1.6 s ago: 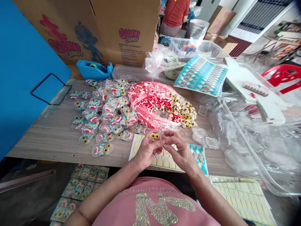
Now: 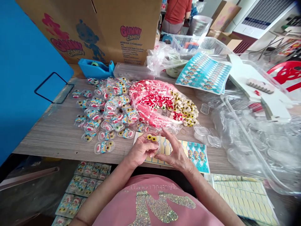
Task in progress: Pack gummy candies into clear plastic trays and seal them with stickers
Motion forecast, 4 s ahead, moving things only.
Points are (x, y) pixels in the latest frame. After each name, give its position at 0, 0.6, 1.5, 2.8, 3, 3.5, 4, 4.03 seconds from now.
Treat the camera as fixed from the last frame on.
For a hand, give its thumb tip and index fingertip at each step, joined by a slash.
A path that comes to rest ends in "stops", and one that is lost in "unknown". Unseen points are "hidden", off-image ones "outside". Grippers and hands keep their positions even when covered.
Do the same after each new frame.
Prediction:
left hand: (158, 146)/(157, 136) (158, 151)/(158, 139) (159, 154)/(158, 141) (156, 151)/(152, 138) stops
right hand: (156, 155)/(164, 128) (157, 161)/(165, 131) (156, 161)/(164, 130) (159, 152)/(154, 147) (160, 151)/(155, 148) (160, 153)/(155, 150) (160, 153)/(157, 148) (160, 152)/(157, 147)

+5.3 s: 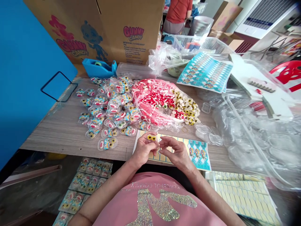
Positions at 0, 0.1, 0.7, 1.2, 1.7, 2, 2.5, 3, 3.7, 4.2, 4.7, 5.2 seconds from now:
right hand: (161, 150)/(160, 139) (159, 150)/(159, 141) (158, 149)/(158, 144) (155, 151)/(156, 141) (159, 155)/(158, 138) (161, 156)/(161, 134) (159, 157)/(160, 134) (159, 160)/(160, 134) (159, 159)/(160, 134) (158, 159)/(159, 133) (157, 155)/(158, 136) (162, 149)/(159, 145)

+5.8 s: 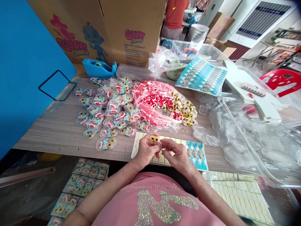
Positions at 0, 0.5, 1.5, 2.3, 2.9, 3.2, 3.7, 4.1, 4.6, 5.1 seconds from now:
right hand: (164, 151)/(158, 143) (157, 155)/(153, 140) (158, 154)/(158, 137) stops

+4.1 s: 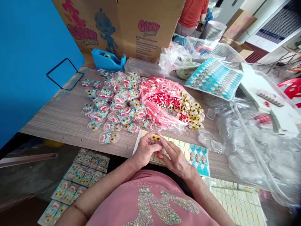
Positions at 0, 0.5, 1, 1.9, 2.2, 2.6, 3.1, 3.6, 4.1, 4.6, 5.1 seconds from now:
clear plastic tray with gummy eyes and mouth: (156, 141) (155, 141) (155, 141) (155, 141) (155, 140) (158, 141) (159, 138) (154, 131) (146, 140) (150, 144) (157, 146)
clear plastic tray lid: hidden hidden hidden hidden hidden hidden hidden (201, 131) (164, 140) (149, 145) hidden
left hand: (164, 147)/(161, 136) (162, 147)/(160, 135) (164, 147)/(160, 135) (165, 147)/(161, 136) (163, 147)/(160, 135) (164, 148)/(162, 135) (166, 146)/(163, 133) (162, 137)/(159, 128) (141, 125)/(152, 129) (146, 128)/(162, 134) (161, 137)/(164, 138)
right hand: (162, 153)/(161, 138) (161, 154)/(162, 138) (161, 154)/(161, 138) (162, 154)/(161, 138) (161, 155)/(161, 138) (167, 147)/(164, 140) (171, 148)/(165, 141) (200, 135)/(202, 130) (174, 135)/(169, 132) (156, 151)/(149, 145) (157, 149)/(157, 150)

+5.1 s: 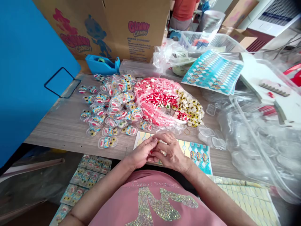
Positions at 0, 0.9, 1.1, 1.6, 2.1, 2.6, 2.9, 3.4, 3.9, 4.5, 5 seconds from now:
clear plastic tray with gummy eyes and mouth: (156, 148) (169, 150) (180, 153) (194, 152) (191, 151) (189, 151) (186, 145) (178, 134) (174, 131) (170, 132) (167, 132)
blue cartoon sticker strip: hidden (195, 156) (195, 156) (200, 158) (199, 161) (244, 160) (225, 125) (213, 118) (205, 116) (180, 132) (170, 135)
left hand: (159, 139)/(163, 139) (174, 143)/(175, 143) (186, 146)/(185, 146) (201, 146)/(201, 147) (195, 141)/(195, 142) (196, 154)/(193, 139) (189, 158)/(187, 127) (176, 135)/(178, 136) (172, 132)/(174, 125) (170, 132)/(171, 125) (170, 132)/(171, 126)
right hand: (156, 151)/(156, 152) (195, 146)/(192, 143) (198, 146)/(192, 146) (208, 154)/(205, 150) (202, 161)/(196, 159) (241, 158)/(241, 156) (196, 143)/(218, 124) (188, 133)/(206, 116) (181, 129)/(198, 115) (180, 132)/(180, 134) (170, 134)/(169, 137)

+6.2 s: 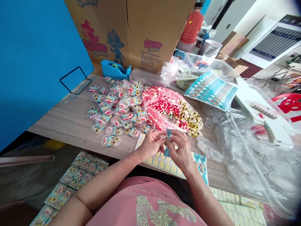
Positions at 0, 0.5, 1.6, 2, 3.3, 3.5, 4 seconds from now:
clear plastic tray with gummy eyes and mouth: (166, 139) (166, 140) (164, 139) (163, 141) (164, 148) (164, 147) (162, 143)
blue cartoon sticker strip: (168, 141) (167, 140) (165, 143) (164, 145) (165, 150) (164, 148) (160, 143)
left hand: (169, 140)/(169, 135) (169, 140)/(168, 135) (163, 143)/(162, 130) (163, 144)/(163, 129) (155, 156)/(164, 142) (156, 152)/(166, 143) (159, 147)/(159, 142)
right hand: (168, 141)/(166, 144) (167, 141)/(165, 142) (167, 140)/(174, 128) (171, 143)/(166, 141) (160, 153)/(156, 149) (158, 152)/(158, 150) (159, 144)/(157, 143)

